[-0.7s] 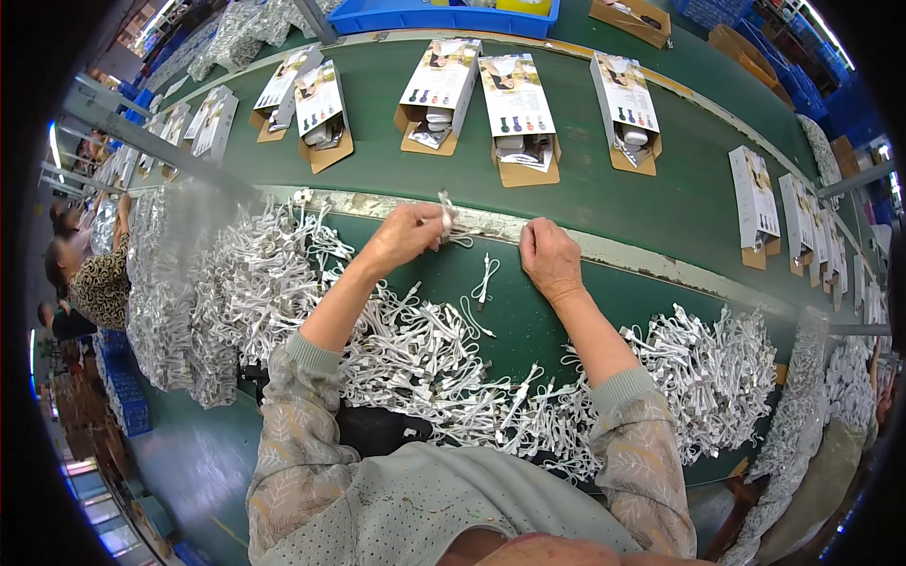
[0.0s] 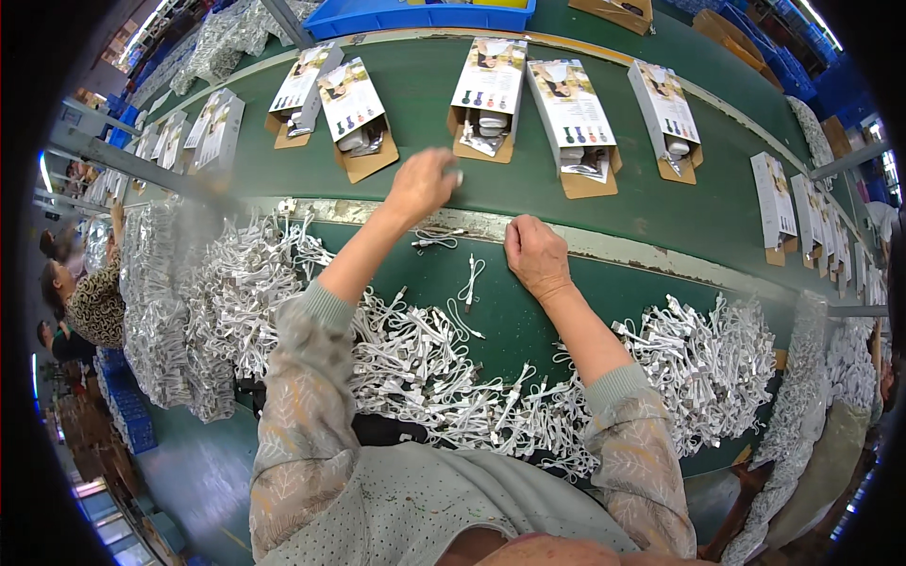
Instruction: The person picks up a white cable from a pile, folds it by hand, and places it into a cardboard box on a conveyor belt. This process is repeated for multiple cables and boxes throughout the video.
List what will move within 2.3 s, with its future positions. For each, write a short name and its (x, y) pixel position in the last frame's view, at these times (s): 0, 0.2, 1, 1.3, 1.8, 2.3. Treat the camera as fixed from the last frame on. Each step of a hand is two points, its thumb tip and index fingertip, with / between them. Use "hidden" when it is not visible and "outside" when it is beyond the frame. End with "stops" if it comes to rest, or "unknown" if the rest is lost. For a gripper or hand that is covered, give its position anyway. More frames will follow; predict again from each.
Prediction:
folded white cable: (471, 282) (471, 282) (471, 282) (431, 241) (451, 154) hidden
left hand: (456, 178)/(451, 164) (423, 244)/(417, 231) (465, 266)/(490, 260) (429, 239)/(424, 235) (444, 160)/(435, 132) (470, 335)/(480, 305)

